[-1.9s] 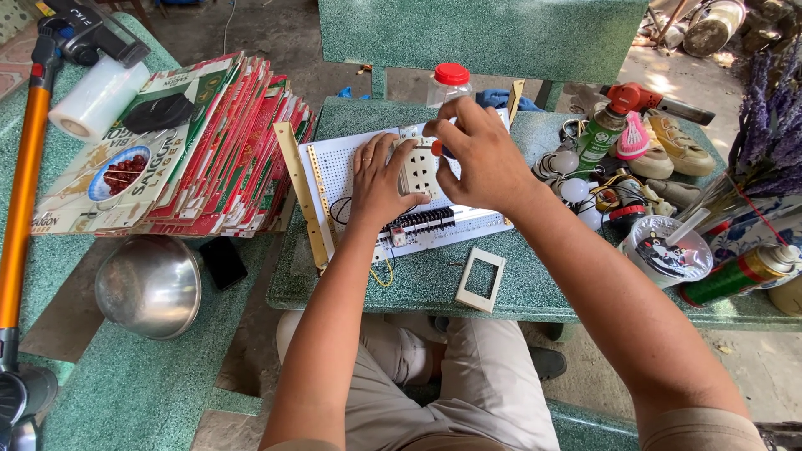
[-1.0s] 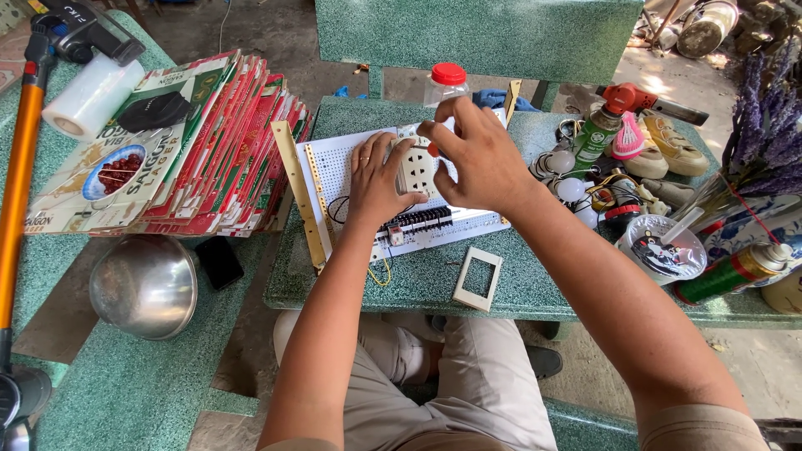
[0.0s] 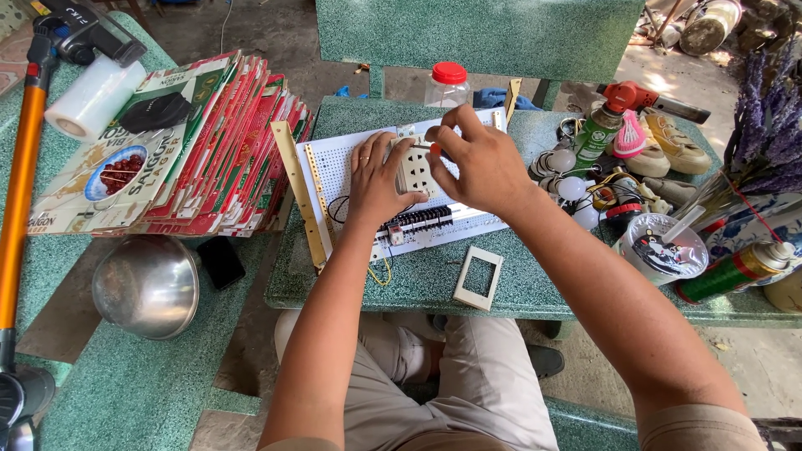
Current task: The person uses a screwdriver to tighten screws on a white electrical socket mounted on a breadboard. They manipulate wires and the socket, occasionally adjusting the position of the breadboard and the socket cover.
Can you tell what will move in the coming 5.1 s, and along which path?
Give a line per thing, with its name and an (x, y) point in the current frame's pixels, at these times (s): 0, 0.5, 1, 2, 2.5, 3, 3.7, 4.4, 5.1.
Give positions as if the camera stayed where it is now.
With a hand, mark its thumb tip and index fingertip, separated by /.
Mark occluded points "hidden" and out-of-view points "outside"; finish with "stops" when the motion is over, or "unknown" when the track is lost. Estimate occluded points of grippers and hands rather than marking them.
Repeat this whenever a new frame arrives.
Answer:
orange and blue screwdriver: (435, 149) (439, 149) (434, 151) (505, 221) (529, 245) stops
left hand: (430, 201)/(411, 143) (431, 200)/(411, 143) (422, 162)/(414, 143) (412, 152)/(412, 147) (409, 143)/(406, 148) (418, 141)/(407, 144) (423, 146)/(408, 144) (410, 149)/(408, 148) (459, 261)/(457, 268)
right hand: (442, 157)/(427, 135) (441, 156)/(433, 143) (437, 157)/(434, 148) (453, 170)/(447, 170) (547, 242)/(551, 238) stops

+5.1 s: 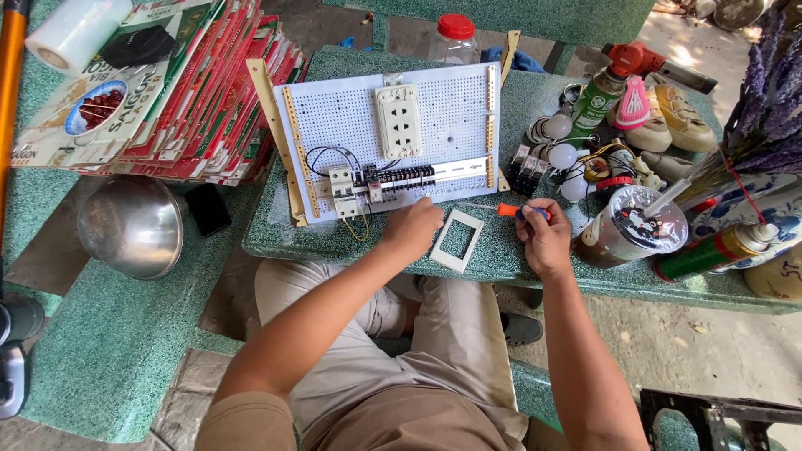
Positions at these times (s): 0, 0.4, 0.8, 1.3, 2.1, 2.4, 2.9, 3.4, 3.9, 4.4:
orange and blue screwdriver: (508, 210) (508, 210) (508, 210) (507, 209) (518, 201) (483, 160) (397, 139) (397, 138) hidden hidden
white electrical socket: (400, 123) (400, 123) (404, 133) (404, 154) (400, 157) (398, 156) (395, 159) (395, 160) stops
left hand: (436, 220)/(434, 228) (437, 192)/(437, 173) (403, 159)/(414, 94) (420, 163)/(419, 132) (375, 118)/(379, 112) (382, 140)/(384, 116) (373, 146)/(391, 132) (372, 146)/(390, 134) stops
right hand: (524, 207)/(530, 204) (525, 208)/(530, 204) (525, 208)/(530, 205) (525, 208)/(529, 204) (535, 204)/(538, 204) (504, 167)/(500, 163) (404, 142)/(398, 135) (401, 140)/(396, 135) (389, 132)/(393, 125) (394, 147)/(381, 131)

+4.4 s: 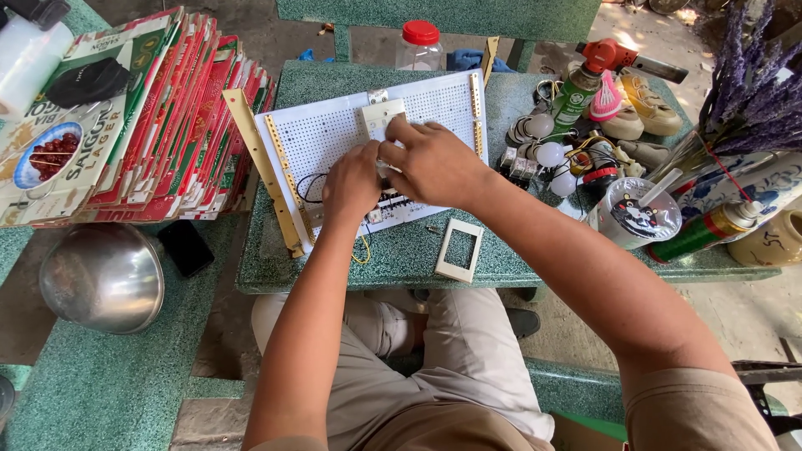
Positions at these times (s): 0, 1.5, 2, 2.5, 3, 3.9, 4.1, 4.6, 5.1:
right hand: (398, 170)/(384, 155) (399, 166)/(391, 152) (405, 168)/(394, 158) (399, 168)/(392, 151) (402, 167)/(393, 151) (396, 165)/(401, 158) (399, 165)/(403, 159) (402, 174)/(400, 161) (397, 175)/(398, 165)

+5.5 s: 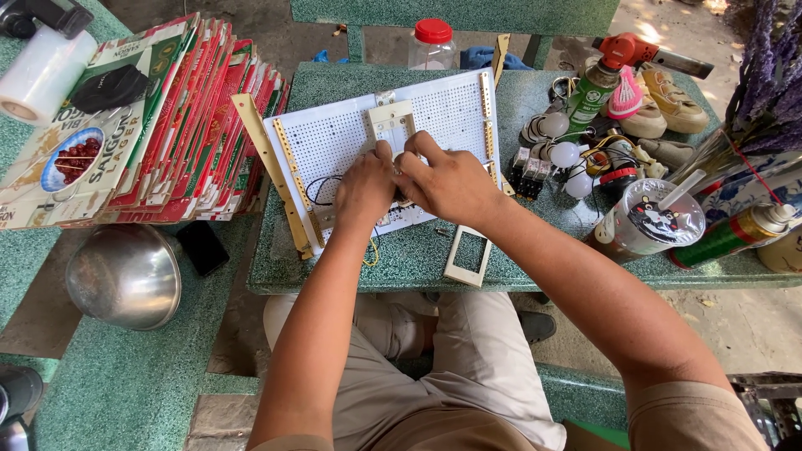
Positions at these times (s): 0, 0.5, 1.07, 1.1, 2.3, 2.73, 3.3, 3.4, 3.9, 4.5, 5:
orange and blue screwdriver: hidden hidden (411, 162) (411, 162) (517, 215) stops
left hand: (383, 167)/(384, 157) (386, 169)/(384, 159) (374, 169)/(385, 151) (374, 169)/(386, 150) (384, 170)/(383, 172) (385, 164)/(389, 161) (390, 144)/(395, 141) (391, 138)/(395, 136) (412, 146)/(406, 151) (410, 160)/(409, 165) (401, 158)/(404, 165)
right hand: (405, 177)/(408, 170) (403, 181)/(408, 177) (420, 163)/(417, 161) (421, 161)/(418, 158) (549, 206)/(546, 209) stops

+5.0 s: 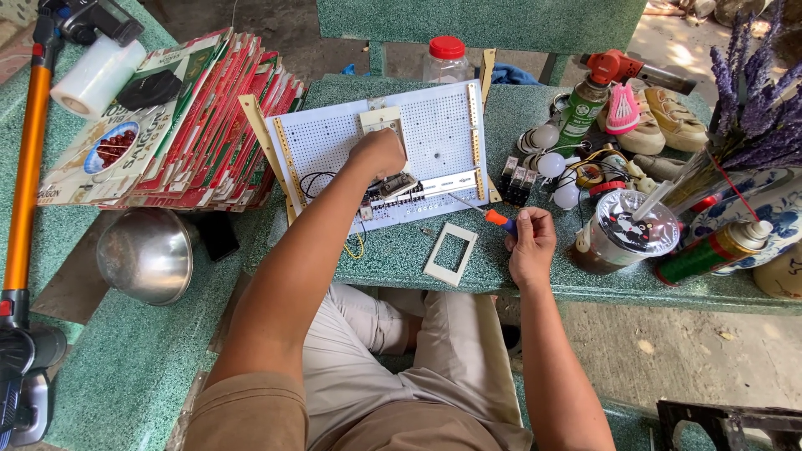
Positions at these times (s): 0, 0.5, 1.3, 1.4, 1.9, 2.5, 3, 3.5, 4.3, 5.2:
orange and blue screwdriver: (496, 218) (496, 219) (494, 219) (496, 219) (495, 220) (495, 221) (496, 218) (439, 140) (386, 134) (380, 123)
left hand: (390, 158)/(393, 165) (393, 158)/(390, 165) (389, 157)/(389, 150) (389, 159)/(389, 148) (391, 154)/(397, 161) (394, 155)/(397, 163) (389, 122)/(397, 113) (381, 126)/(382, 105) (384, 124)/(380, 106) (375, 129)/(369, 111)
right hand: (525, 210)/(521, 212) (523, 211)/(520, 212) (523, 210)/(520, 213) (523, 210)/(520, 213) (523, 211)/(520, 213) (523, 211)/(519, 214) (521, 214)/(516, 212) (451, 146)/(444, 144) (387, 151)/(381, 148) (383, 121)/(383, 114)

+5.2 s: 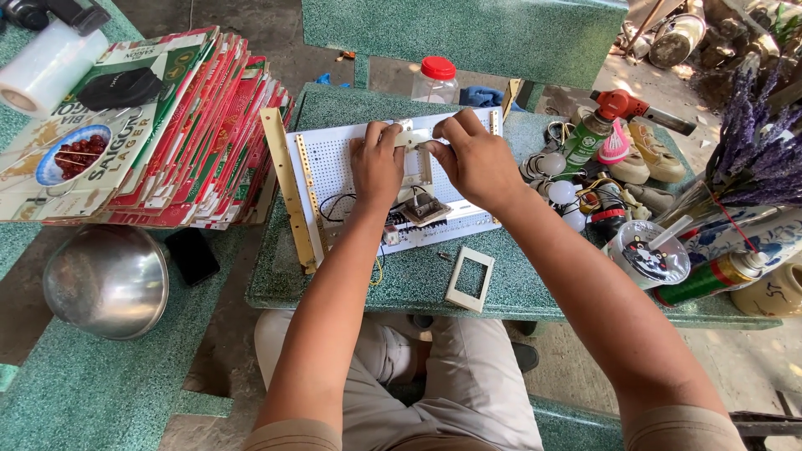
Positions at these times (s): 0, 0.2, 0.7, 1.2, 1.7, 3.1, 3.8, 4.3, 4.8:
orange and blue screwdriver: (432, 147) (432, 153) (428, 146) (434, 151) (435, 150) (439, 155) (445, 164) (477, 202) (541, 262)
left hand: (400, 148)/(399, 131) (401, 147)/(397, 125) (400, 148)/(397, 129) (397, 149)/(397, 129) (398, 149)/(399, 131) (411, 150)/(416, 147) (415, 152)/(418, 151) (415, 151)/(414, 153) (425, 159)/(421, 159)
right hand: (436, 145)/(436, 138) (435, 155)/(426, 143) (428, 145)/(429, 143) (436, 154)/(432, 140) (437, 156)/(437, 145) (445, 156)/(442, 144) (446, 165)/(447, 161) (485, 202)/(492, 199) (568, 261)/(572, 262)

